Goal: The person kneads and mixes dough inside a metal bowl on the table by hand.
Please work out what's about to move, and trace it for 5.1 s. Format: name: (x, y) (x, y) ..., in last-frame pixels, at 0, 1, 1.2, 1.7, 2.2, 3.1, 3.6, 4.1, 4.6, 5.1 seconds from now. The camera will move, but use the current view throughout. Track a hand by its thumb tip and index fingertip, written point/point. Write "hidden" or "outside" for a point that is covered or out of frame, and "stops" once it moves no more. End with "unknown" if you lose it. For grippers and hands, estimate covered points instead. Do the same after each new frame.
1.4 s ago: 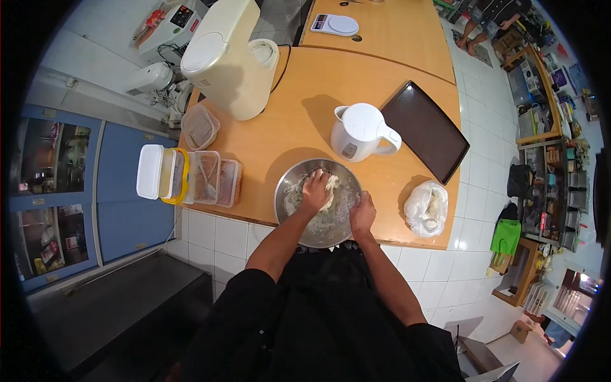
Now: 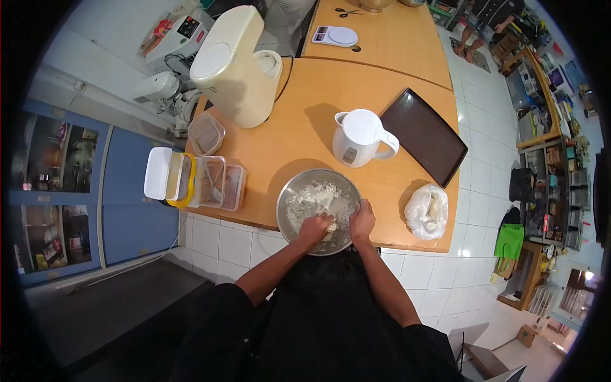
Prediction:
pale lump of dough: (327, 226) (334, 199) (326, 212) (328, 220) (330, 218) (327, 217) (327, 200) (328, 208) (328, 210) (329, 227)
left hand: (329, 234)/(333, 218) (335, 211)/(336, 189) (327, 224)/(335, 204) (325, 223)/(330, 210) (331, 228)/(329, 204) (324, 227)/(328, 209) (329, 199)/(329, 190) (338, 228)/(339, 205) (331, 224)/(324, 200) (329, 236)/(340, 222)

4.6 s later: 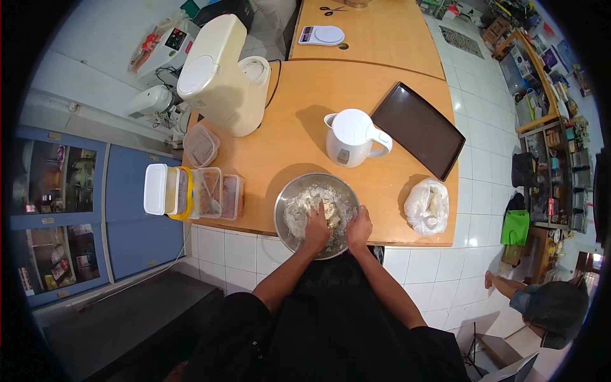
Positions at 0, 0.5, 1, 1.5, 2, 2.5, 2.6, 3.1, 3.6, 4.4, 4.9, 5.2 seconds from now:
pale lump of dough: (326, 213) (329, 229) (329, 219) (331, 217) (326, 203) (327, 214) (327, 219) (326, 226) (331, 226) (331, 234) (331, 227) (333, 222)
left hand: (330, 226)/(321, 203) (328, 238)/(339, 223) (330, 228)/(334, 209) (335, 220)/(332, 208) (327, 197)/(323, 185) (326, 230)/(331, 207) (328, 231)/(337, 214) (326, 235)/(333, 217) (332, 229)/(341, 215) (329, 240)/(337, 227) (338, 233)/(327, 214) (337, 229)/(336, 212)

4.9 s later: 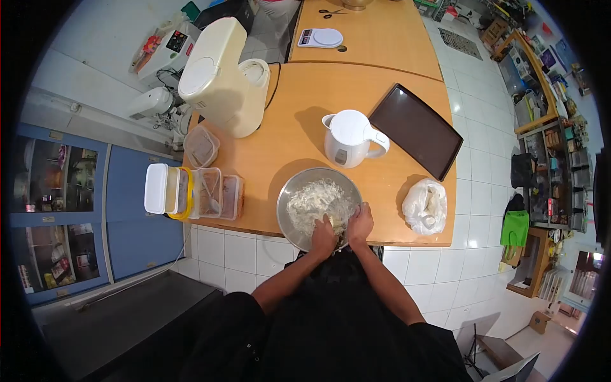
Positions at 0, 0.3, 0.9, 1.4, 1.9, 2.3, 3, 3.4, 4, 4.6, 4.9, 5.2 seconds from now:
pale lump of dough: (329, 226) (332, 222) (325, 221) (327, 218) (324, 201) (322, 209) (329, 230) (326, 222) (325, 217) (326, 227) (325, 228) (335, 224)
left hand: (336, 233)/(326, 214) (335, 229)/(335, 212) (325, 235)/(331, 213) (332, 223)/(327, 209) (324, 195)/(324, 187) (322, 220)/(323, 196) (327, 240)/(338, 228) (331, 241)/(332, 218) (327, 224)/(325, 206) (329, 238)/(332, 216) (333, 235)/(327, 222) (337, 223)/(329, 214)

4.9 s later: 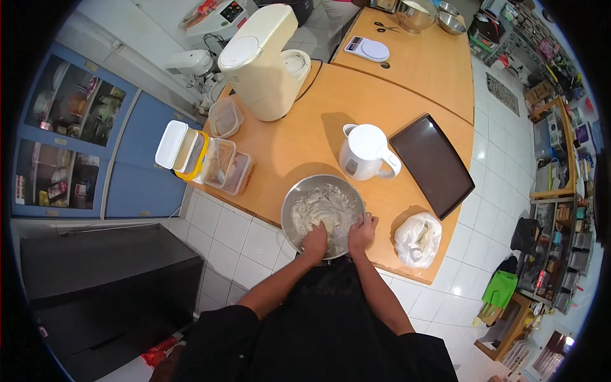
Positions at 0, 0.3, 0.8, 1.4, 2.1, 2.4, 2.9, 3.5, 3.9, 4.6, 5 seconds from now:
pale lump of dough: (317, 229) (328, 228) (328, 233) (329, 227) (322, 227) (329, 233) (333, 220) (329, 210) (330, 219) (323, 238) (319, 229)
left hand: (322, 238)/(321, 224) (329, 228)/(324, 218) (327, 244)/(334, 222) (330, 234)/(328, 217) (327, 238)/(327, 218) (331, 243)/(333, 224) (338, 228)/(334, 211) (330, 206)/(327, 192) (331, 228)/(330, 202) (323, 252)/(332, 232) (316, 238)/(314, 217)

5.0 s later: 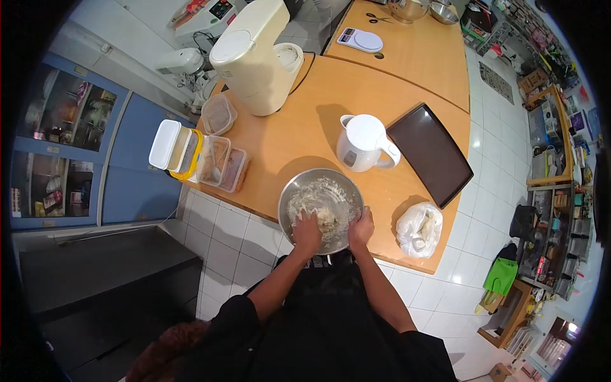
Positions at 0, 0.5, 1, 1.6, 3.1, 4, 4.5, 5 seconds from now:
pale lump of dough: (320, 223) (321, 222) (328, 223) (330, 232) (335, 222) (318, 201) (339, 223) (318, 222)
left hand: (317, 232)/(314, 211) (322, 229)/(329, 215) (333, 226)/(326, 209) (329, 243)/(337, 221) (337, 222)/(335, 212) (318, 216)/(320, 192) (338, 234)/(344, 210) (321, 239)/(320, 216)

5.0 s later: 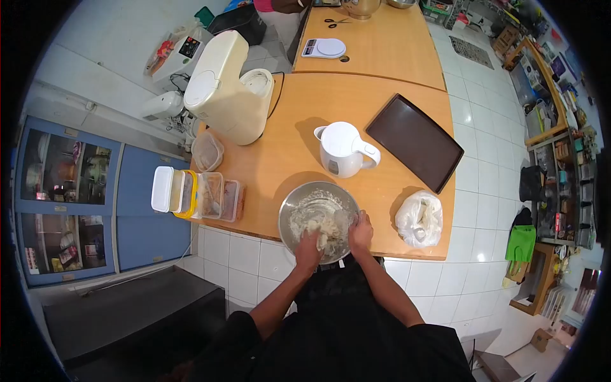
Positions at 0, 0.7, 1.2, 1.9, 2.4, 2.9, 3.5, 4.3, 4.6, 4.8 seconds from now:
pale lump of dough: (316, 234) (336, 239) (326, 228) (320, 226) (325, 231) (331, 226) (328, 227) (328, 217) stops
left hand: (322, 249)/(317, 227) (337, 248)/(340, 227) (327, 245)/(331, 217) (319, 234)/(322, 218) (329, 241)/(330, 221) (326, 233)/(334, 212) (328, 235)/(327, 217) (338, 217)/(324, 200) (329, 203)/(325, 190) (331, 209)/(325, 195)

